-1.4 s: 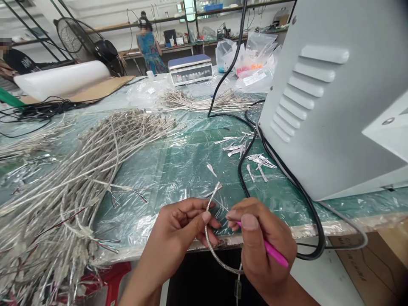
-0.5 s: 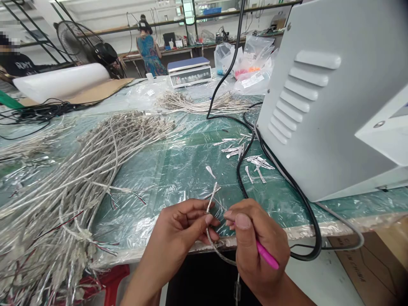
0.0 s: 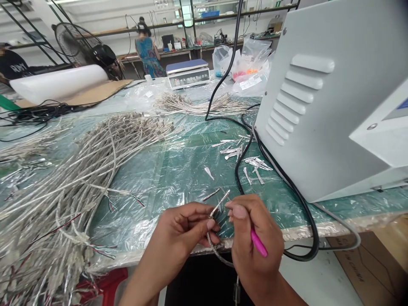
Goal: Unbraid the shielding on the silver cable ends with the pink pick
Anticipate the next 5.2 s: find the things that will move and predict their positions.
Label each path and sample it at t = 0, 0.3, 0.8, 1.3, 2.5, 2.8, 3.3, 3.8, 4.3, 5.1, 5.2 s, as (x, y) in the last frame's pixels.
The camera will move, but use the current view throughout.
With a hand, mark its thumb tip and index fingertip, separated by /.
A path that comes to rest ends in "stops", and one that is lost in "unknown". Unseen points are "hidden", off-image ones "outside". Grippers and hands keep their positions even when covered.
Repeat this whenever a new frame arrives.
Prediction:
pink-handled pick: (251, 232) (260, 229) (257, 247) (255, 245) (256, 247) (253, 244) (253, 243) (252, 227) (256, 251) (251, 243) (250, 237)
silver braided cable: (212, 244) (204, 243) (206, 242) (206, 243) (206, 242) (205, 242) (206, 242) (205, 243) (203, 243) stops
left hand: (218, 221)/(221, 215) (209, 219)/(208, 217) (212, 216)/(211, 213) (212, 216)/(212, 213) (210, 216)/(212, 214) (210, 215)/(212, 215) (211, 215)/(213, 216) (212, 216)/(215, 222) (206, 215)/(209, 217) (207, 216)/(212, 218) (208, 217)/(212, 220)
right hand: (237, 208)/(227, 212) (248, 206)/(236, 206) (237, 223)/(224, 228) (234, 221)/(222, 227) (236, 226)/(224, 231) (233, 224)/(222, 228) (234, 220)/(222, 225) (237, 206)/(228, 209) (238, 228)/(225, 231) (233, 221)/(222, 223) (233, 215)/(223, 218)

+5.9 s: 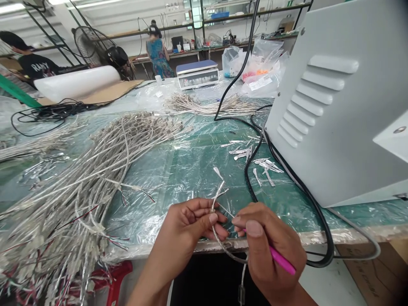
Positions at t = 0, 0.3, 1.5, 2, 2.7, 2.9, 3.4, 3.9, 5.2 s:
pink-handled pick: (268, 247) (259, 243) (266, 248) (260, 244) (258, 226) (261, 218) (261, 244) (259, 242) (258, 241)
silver braided cable: (218, 240) (217, 240) (211, 240) (211, 241) (212, 242) (212, 244) (207, 241) stops
left hand: (222, 214)/(222, 210) (221, 212)/(222, 211) (218, 212)/(224, 216) (217, 212)/(224, 220) (221, 215)/(226, 215) (221, 219)/(225, 220) (216, 211)/(220, 212) stops
right hand: (248, 226)/(235, 229) (239, 220)/(230, 229) (245, 225)/(234, 226) (242, 223)/(230, 227) (244, 205)/(237, 215) (250, 196)/(241, 208) (241, 224)/(231, 229) (239, 223)/(228, 230) (238, 219)/(232, 228)

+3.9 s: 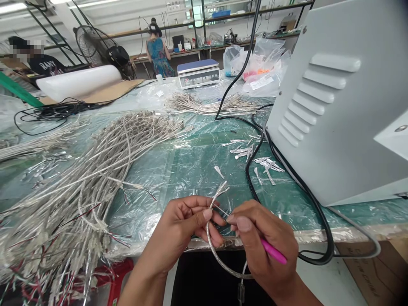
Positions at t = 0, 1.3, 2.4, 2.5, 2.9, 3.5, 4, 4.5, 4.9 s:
pink-handled pick: (260, 239) (259, 238) (260, 240) (261, 241) (262, 240) (261, 234) (256, 212) (247, 211) (246, 211)
silver braided cable: (209, 237) (210, 239) (206, 239) (206, 239) (206, 239) (205, 242) (193, 241) stops
left hand: (217, 209)/(222, 211) (218, 210)/(223, 209) (215, 209)/(221, 213) (215, 210)/(221, 213) (215, 209)/(221, 211) (216, 216)/(225, 214) (206, 205)/(206, 195) (207, 202)/(206, 198) (208, 203)/(211, 195)
right hand: (240, 220)/(229, 227) (239, 216)/(233, 225) (239, 222)/(229, 227) (240, 222)/(229, 226) (241, 222)/(230, 225) (241, 213)/(232, 217) (242, 196)/(234, 198) (232, 199)/(227, 203) (233, 199)/(228, 204)

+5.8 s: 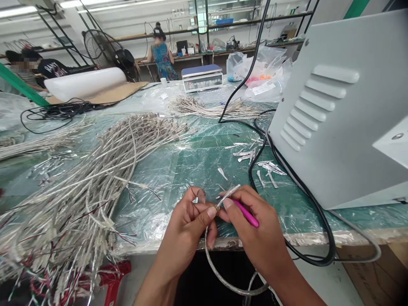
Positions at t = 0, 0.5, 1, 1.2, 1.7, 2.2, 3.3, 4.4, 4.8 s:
pink-handled pick: (241, 208) (242, 209) (248, 210) (250, 204) (264, 197) (246, 192) (248, 193) (262, 189) (251, 201)
silver braided cable: (206, 241) (206, 242) (214, 244) (210, 245) (195, 247) (197, 252) (196, 252) (196, 250) (197, 247)
left hand: (218, 203)/(207, 205) (223, 208)/(214, 197) (228, 209)/(230, 219) (228, 209)/(230, 221) (222, 211)/(235, 220) (221, 214)/(233, 225) (221, 211)/(223, 223) (215, 207)/(220, 215) (209, 203)/(216, 208)
right hand: (226, 201)/(222, 207) (227, 200)/(228, 215) (232, 197)/(232, 214) (242, 192)/(231, 204) (251, 187)/(243, 185) (231, 196)/(227, 175) (218, 201)/(236, 163) (231, 189)/(243, 160) (224, 199)/(227, 176)

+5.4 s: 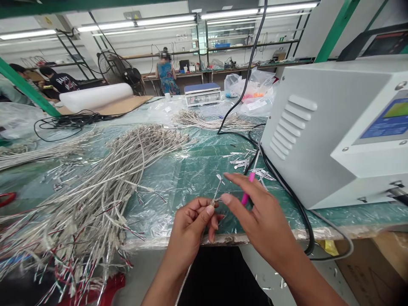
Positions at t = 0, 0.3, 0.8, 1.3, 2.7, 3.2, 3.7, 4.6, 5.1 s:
pink-handled pick: (251, 180) (239, 186) (239, 186) (239, 193) (240, 195) (242, 195) (246, 195) (253, 179) (254, 178)
left hand: (215, 204)/(219, 211) (214, 206)/(218, 212) (209, 204)/(213, 209) (206, 202)/(211, 204) (204, 200)/(209, 201) (204, 200)/(209, 203) (202, 200)/(208, 202) (204, 200)/(210, 203) (205, 200)/(209, 202)
right hand: (225, 196)/(223, 175) (218, 201)/(215, 210) (217, 204)/(216, 211) (219, 209)/(218, 219) (220, 209)/(219, 219) (224, 208)/(221, 219) (229, 205)/(222, 206) (226, 198)/(224, 180) (238, 196)/(232, 197)

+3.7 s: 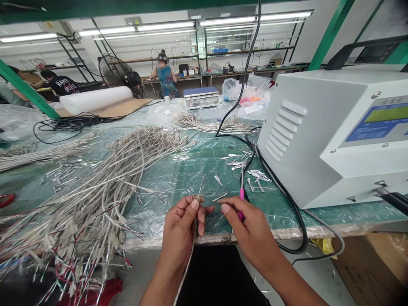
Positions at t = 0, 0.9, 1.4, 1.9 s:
pink-handled pick: (242, 195) (248, 180) (250, 179) (263, 180)
right hand: (226, 205)/(218, 206) (222, 198)/(221, 181) (234, 196)/(229, 197) (241, 193)/(237, 194)

